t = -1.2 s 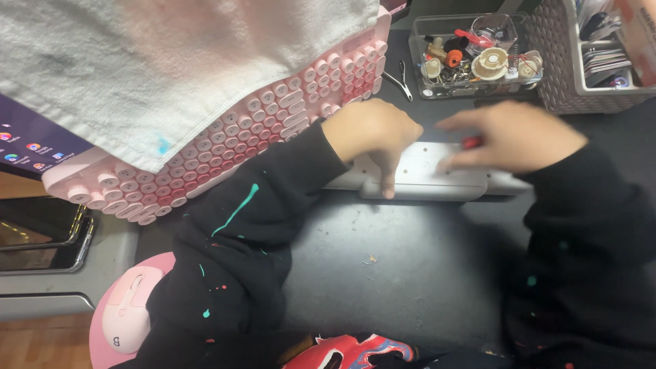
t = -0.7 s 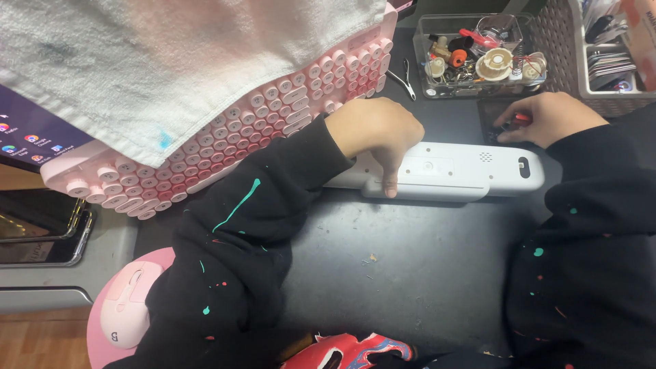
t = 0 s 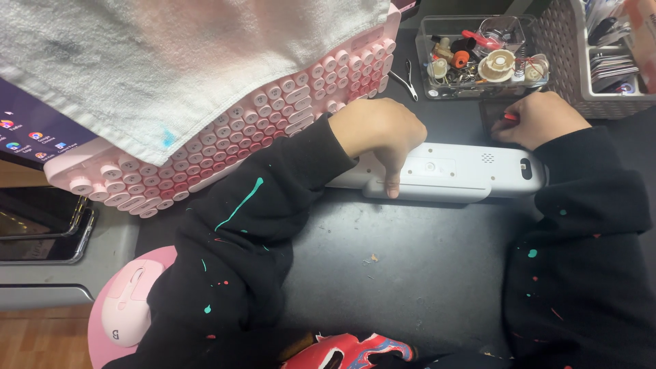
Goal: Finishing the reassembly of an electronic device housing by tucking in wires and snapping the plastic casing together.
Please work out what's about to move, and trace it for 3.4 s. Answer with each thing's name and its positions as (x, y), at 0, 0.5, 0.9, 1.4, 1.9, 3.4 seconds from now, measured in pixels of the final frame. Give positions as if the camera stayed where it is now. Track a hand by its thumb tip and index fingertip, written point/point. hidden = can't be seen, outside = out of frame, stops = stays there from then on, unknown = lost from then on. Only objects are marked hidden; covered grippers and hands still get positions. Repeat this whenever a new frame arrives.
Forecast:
white plastic device housing: (429, 172) (429, 173) (430, 173) (446, 185) stops
small red-handled screwdriver: (509, 117) (511, 122) (509, 122) (523, 107) (481, 70) (369, 173)
left hand: (392, 201)/(383, 158) (391, 201)/(385, 160) (393, 202)/(385, 160) (433, 191)/(430, 156) (454, 73)/(467, 89) (439, 135)/(438, 140)
right hand: (501, 134)/(501, 136) (499, 134)/(498, 134) (495, 137)/(504, 136) (503, 118)/(502, 120) (461, 72)/(460, 73) (365, 178)/(370, 171)

